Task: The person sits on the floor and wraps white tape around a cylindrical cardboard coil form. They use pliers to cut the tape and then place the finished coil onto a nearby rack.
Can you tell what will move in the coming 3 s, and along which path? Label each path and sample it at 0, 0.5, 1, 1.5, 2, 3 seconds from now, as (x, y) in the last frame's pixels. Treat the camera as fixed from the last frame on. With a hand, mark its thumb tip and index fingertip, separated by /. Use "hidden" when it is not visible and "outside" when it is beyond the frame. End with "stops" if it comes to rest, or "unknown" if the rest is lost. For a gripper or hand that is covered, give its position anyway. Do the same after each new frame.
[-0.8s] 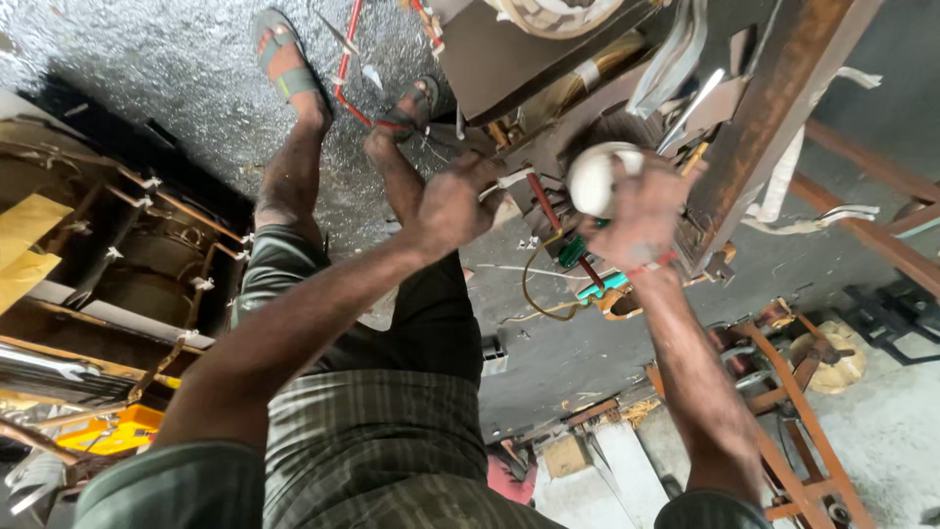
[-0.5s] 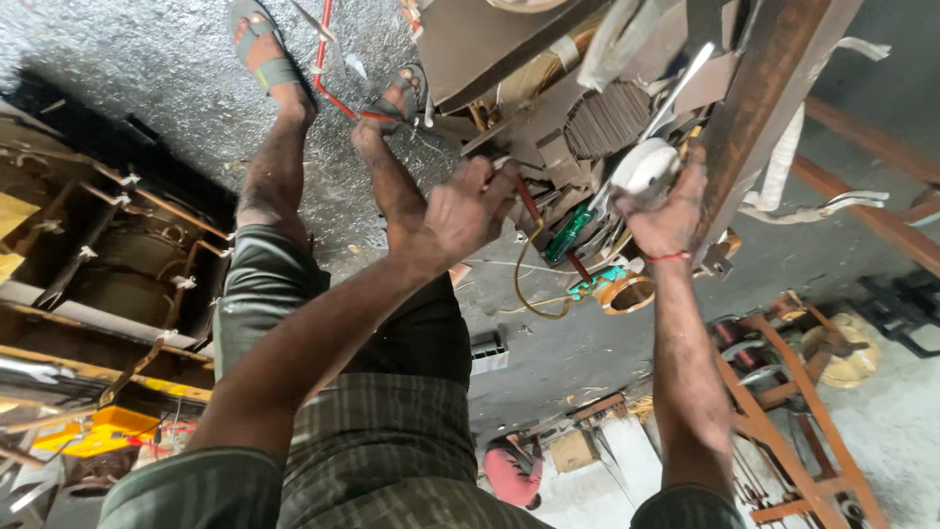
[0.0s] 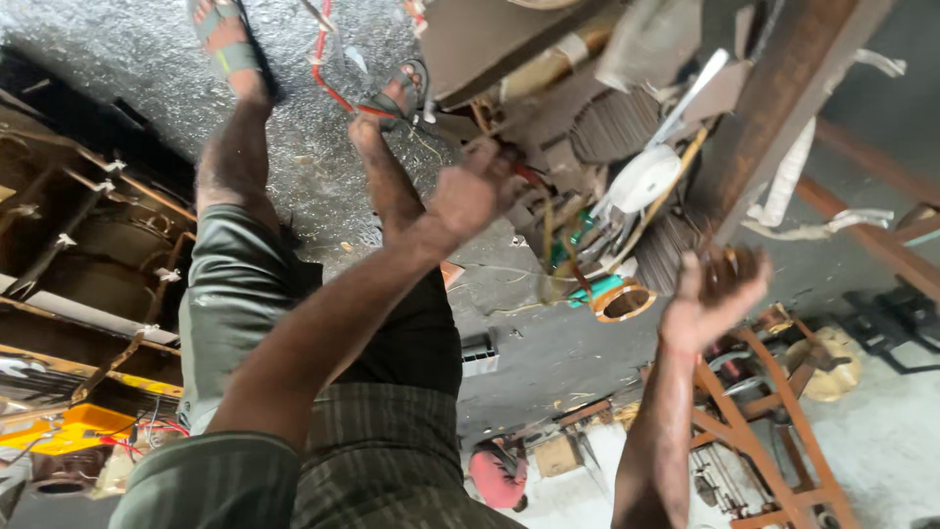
left hand: (517, 187)/(509, 156) (367, 254)/(368, 223) (194, 186)/(181, 167) (177, 150)/(161, 131) (274, 239)/(287, 221) outside
right hand: (685, 259)/(764, 248) (457, 356)/(483, 334) (374, 288)/(382, 270) (343, 301)/(355, 289) (345, 309)/(349, 302) (414, 92)/(438, 73)

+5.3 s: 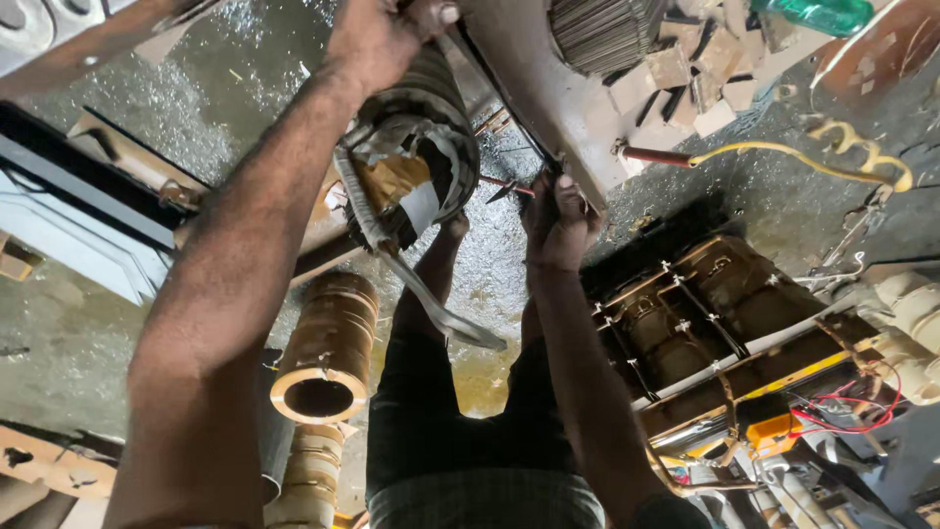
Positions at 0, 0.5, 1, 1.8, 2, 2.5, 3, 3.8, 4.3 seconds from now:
dark brown insulation board: (507, 100) (502, 98) (503, 95) (484, 88) (487, 80) stops
left hand: (446, 3)/(462, 2) (461, 33)/outside (459, 50)/outside (428, 8)/outside (301, 76)/(297, 66) (481, 388)/(465, 384) (507, 435)/(499, 422) (441, 502)/(437, 492) (510, 485)/(514, 472)
right hand: (562, 180)/(581, 173) (533, 150)/(539, 145) (528, 143)/(535, 139) (505, 283)/(503, 224) (524, 290)/(529, 254) (610, 267)/(601, 258) (614, 320)/(620, 328) (508, 413)/(506, 400) (433, 435)/(433, 421)

